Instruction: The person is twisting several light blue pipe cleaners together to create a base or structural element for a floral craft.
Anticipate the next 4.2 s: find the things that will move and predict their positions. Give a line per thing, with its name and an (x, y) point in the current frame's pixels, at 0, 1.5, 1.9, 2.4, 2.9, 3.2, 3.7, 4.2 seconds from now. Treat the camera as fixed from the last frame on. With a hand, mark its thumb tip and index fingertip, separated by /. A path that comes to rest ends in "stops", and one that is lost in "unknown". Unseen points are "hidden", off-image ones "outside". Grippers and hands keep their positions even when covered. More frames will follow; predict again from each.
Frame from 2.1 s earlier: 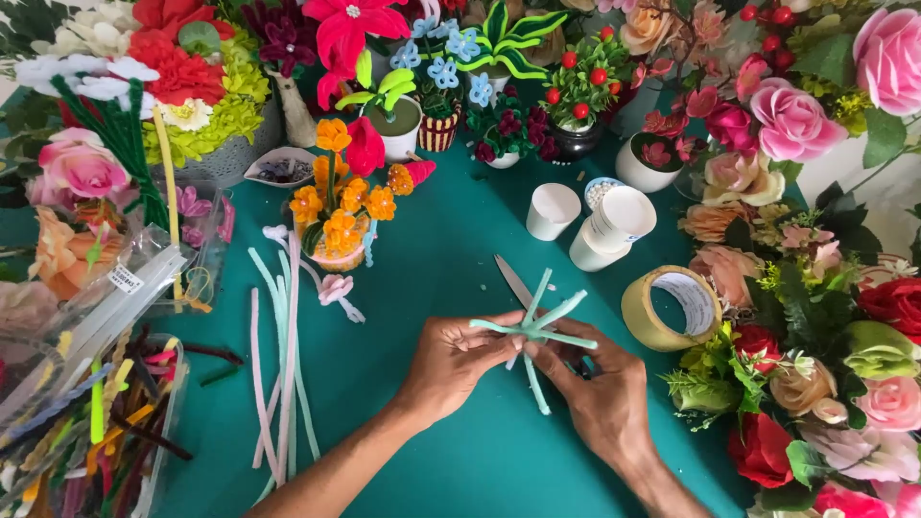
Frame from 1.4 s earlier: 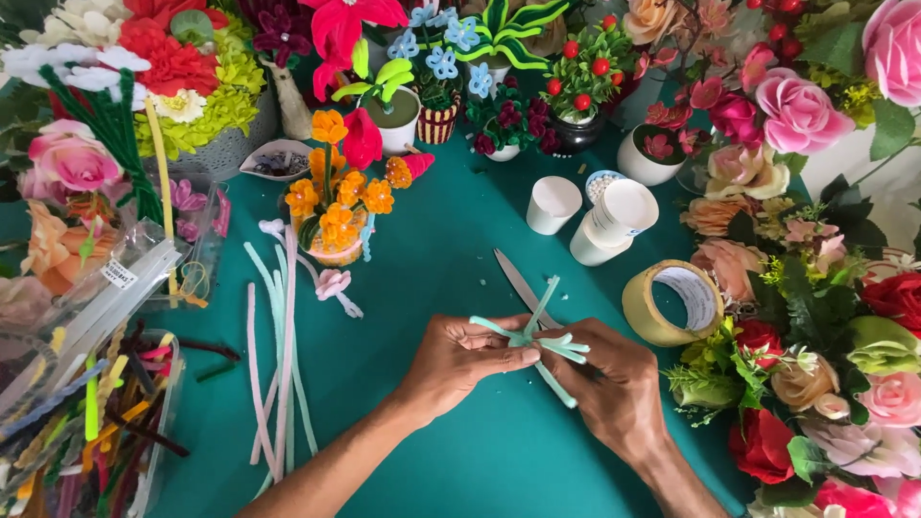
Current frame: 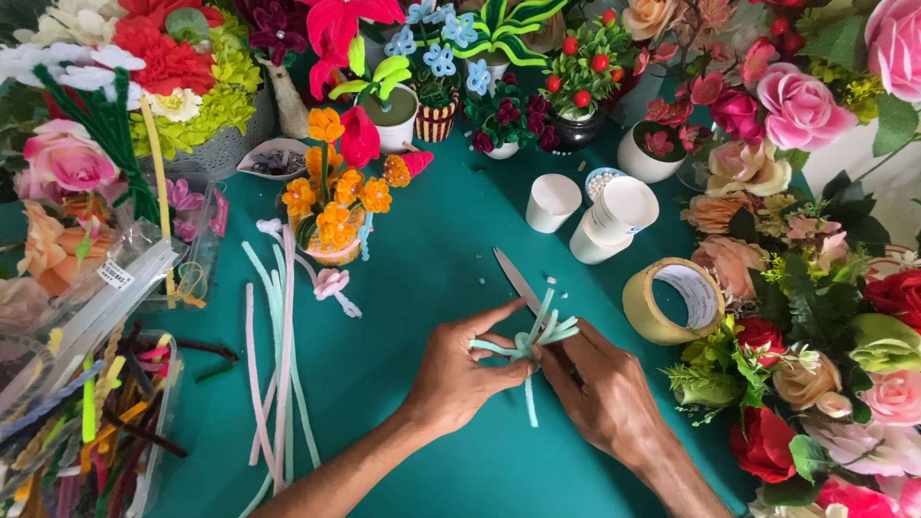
twisted light blue pipe cleaner bundle: (525, 347) (512, 344) (519, 334) (519, 336) (526, 346) (519, 339) (517, 350) (526, 326)
left hand: (534, 367)/(524, 301) (517, 325)/(510, 358) (526, 357)/(537, 340) (526, 362)/(534, 354) (527, 376)/(540, 342) (524, 377)/(532, 350) (522, 383)/(523, 370) (519, 358)/(522, 330)
right hand: (540, 356)/(549, 361) (527, 371)/(521, 336) (539, 358)/(533, 331) (537, 349)/(536, 349) (529, 377)/(531, 338) (536, 369)/(530, 337) (538, 367)/(528, 345) (559, 349)/(550, 337)

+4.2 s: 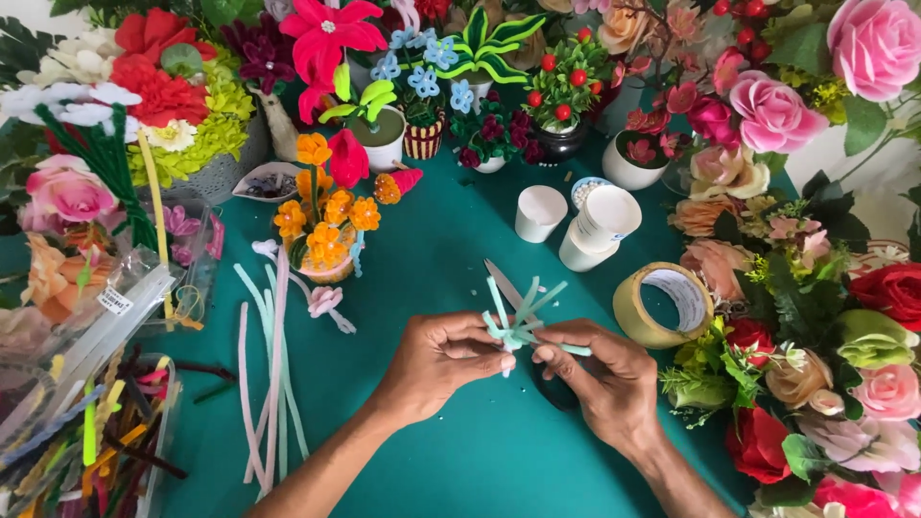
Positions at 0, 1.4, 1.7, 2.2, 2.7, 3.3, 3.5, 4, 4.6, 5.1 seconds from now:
twisted light blue pipe cleaner bundle: (514, 335) (505, 332) (504, 334) (517, 347) (531, 374) (524, 372) (520, 362) (511, 354) (518, 359) (520, 359)
left hand: (509, 367)/(511, 339) (495, 335)/(508, 310) (490, 331)/(503, 305) (505, 345)/(519, 324) (522, 373)/(535, 348) (521, 362)/(530, 361) (516, 354)/(519, 360) (511, 348)/(515, 354) (512, 349)/(505, 369) (513, 349)/(520, 357)
right hand: (545, 356)/(537, 345) (533, 363)/(525, 347) (536, 362)/(529, 347) (547, 348)/(547, 336) (543, 356)/(538, 349) (539, 376)/(536, 360) (509, 399)/(510, 389) (520, 384)/(510, 363) (529, 358)/(534, 328) (532, 356)/(533, 360)

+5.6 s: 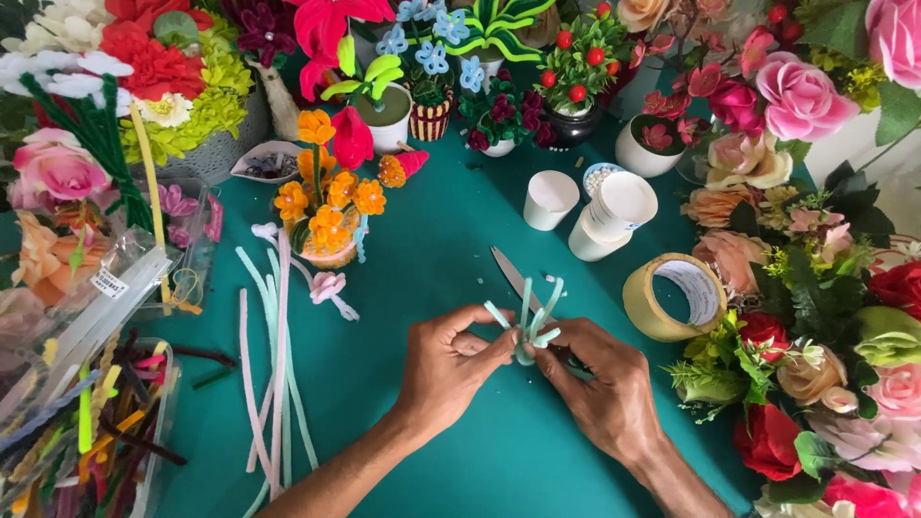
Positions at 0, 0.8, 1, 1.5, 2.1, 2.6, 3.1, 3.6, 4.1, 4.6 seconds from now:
twisted light blue pipe cleaner bundle: (525, 347) (531, 336) (536, 336) (530, 339) (530, 338) (528, 336) (521, 339) (506, 320) stops
left hand: (518, 340)/(516, 329) (532, 356)/(544, 314) (529, 364)/(534, 319) (519, 343)/(523, 322) (525, 347)/(519, 300) (532, 360)/(518, 309) (528, 360)/(512, 280) (505, 327)/(466, 254) (516, 333)/(518, 308) (506, 325)/(501, 322)
right hand: (535, 358)/(535, 348) (547, 351)/(541, 340) (550, 348)/(546, 345) (546, 351)/(542, 338) (551, 354)/(549, 336) (545, 349)/(541, 337) (537, 353)/(534, 339) (565, 332)/(560, 312) (567, 335)/(575, 322) (570, 357)/(546, 375)

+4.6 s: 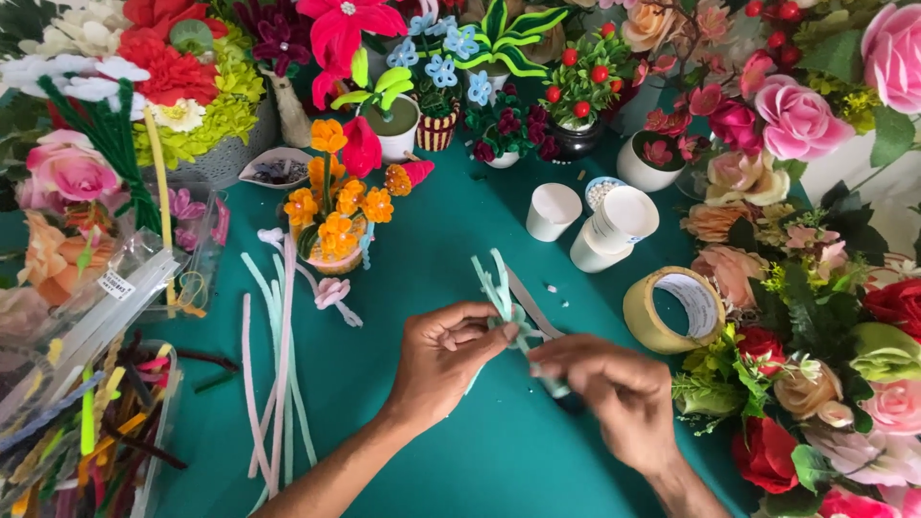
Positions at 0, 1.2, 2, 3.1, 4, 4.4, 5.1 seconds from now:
twisted light blue pipe cleaner bundle: (511, 325) (540, 346) (507, 324) (517, 344) (497, 330) (482, 324) (468, 344)
left hand: (511, 334)/(506, 331) (529, 367)/(531, 340) (508, 333)/(505, 308) (530, 355)/(520, 346) (507, 337)/(503, 323) (508, 339)/(502, 310) (509, 358)/(506, 361)
right hand: (575, 367)/(550, 384) (543, 352)/(535, 364) (564, 346)/(562, 333) (573, 342)/(574, 335) (560, 345)/(558, 338) (545, 341)/(539, 343) (526, 371)/(527, 367)

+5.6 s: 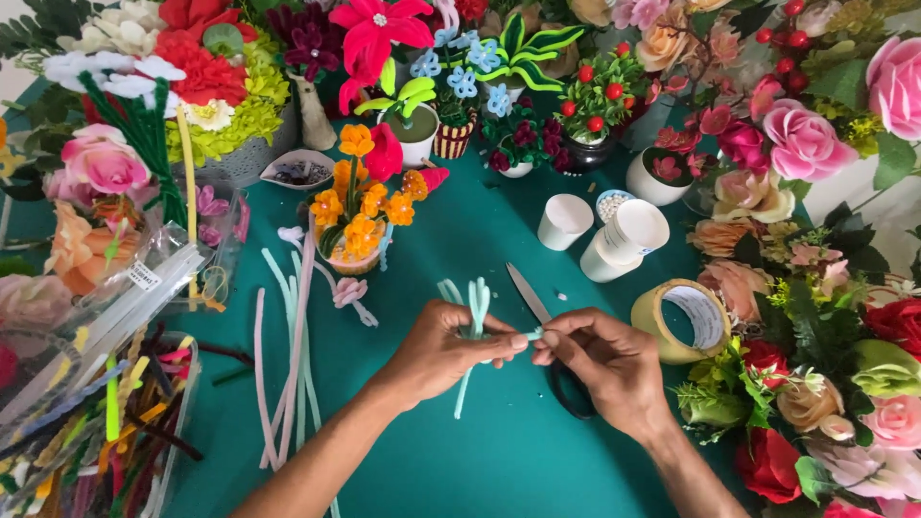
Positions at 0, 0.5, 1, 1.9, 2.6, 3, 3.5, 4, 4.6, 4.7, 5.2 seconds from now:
twisted light blue pipe cleaner bundle: (476, 335) (477, 336) (483, 351) (482, 345) (484, 346) (482, 346) (486, 354) (486, 346) (494, 354) (495, 349) (493, 340)
left hand: (522, 343)/(525, 349) (526, 344)/(529, 350) (527, 367)/(522, 374) (527, 350)/(520, 366) (525, 348)/(527, 361) (526, 348)/(527, 361) (525, 372)/(505, 381) (525, 354)/(529, 357) (521, 363)/(487, 382) (521, 357)/(479, 374) (514, 343)/(478, 367)
right hand: (554, 344)/(546, 334) (553, 342)/(542, 334) (543, 381)/(549, 382) (543, 346)/(541, 351) (548, 353)/(536, 346) (543, 352)/(536, 347) (533, 373)/(543, 378) (538, 354)/(529, 349) (539, 374)/(544, 380) (541, 369)/(536, 367) (538, 351)/(534, 348)

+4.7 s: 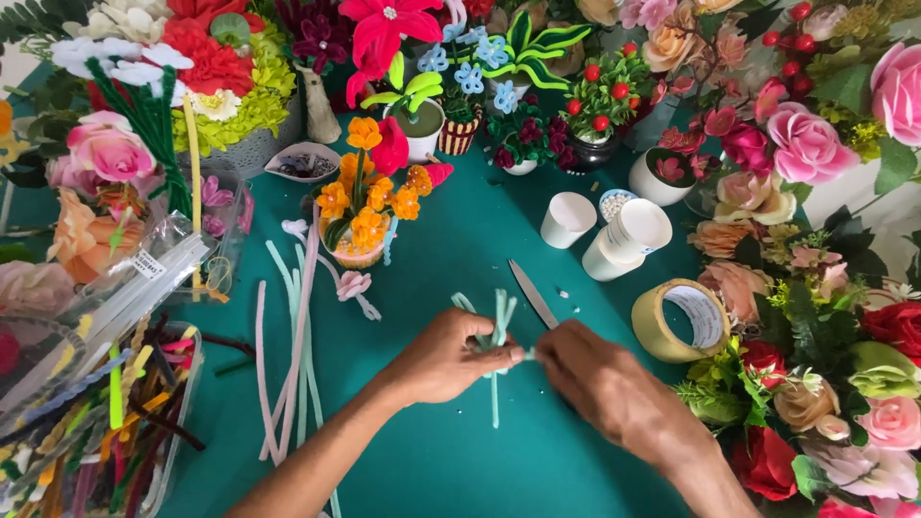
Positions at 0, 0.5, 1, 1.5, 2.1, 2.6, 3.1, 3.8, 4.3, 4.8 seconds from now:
twisted light blue pipe cleaner bundle: (497, 345) (494, 336) (496, 337) (496, 343) (499, 338) (517, 333) (503, 350) stops
left hand: (521, 354)/(480, 370) (515, 340)/(479, 363) (514, 343)/(465, 352) (518, 349)/(461, 352) (515, 340)/(459, 343) (515, 334)/(513, 306) (517, 355)/(498, 371) (514, 350)/(519, 344) (510, 362)/(491, 376) (514, 350)/(513, 352)
right hand: (541, 365)/(536, 363) (539, 348)/(535, 344) (531, 357)/(524, 338) (532, 360)/(536, 362) (533, 355)/(526, 346) (553, 330)/(550, 329) (534, 357)/(536, 362) (537, 350)/(524, 346) (528, 375)/(536, 379) (528, 354)/(522, 354)

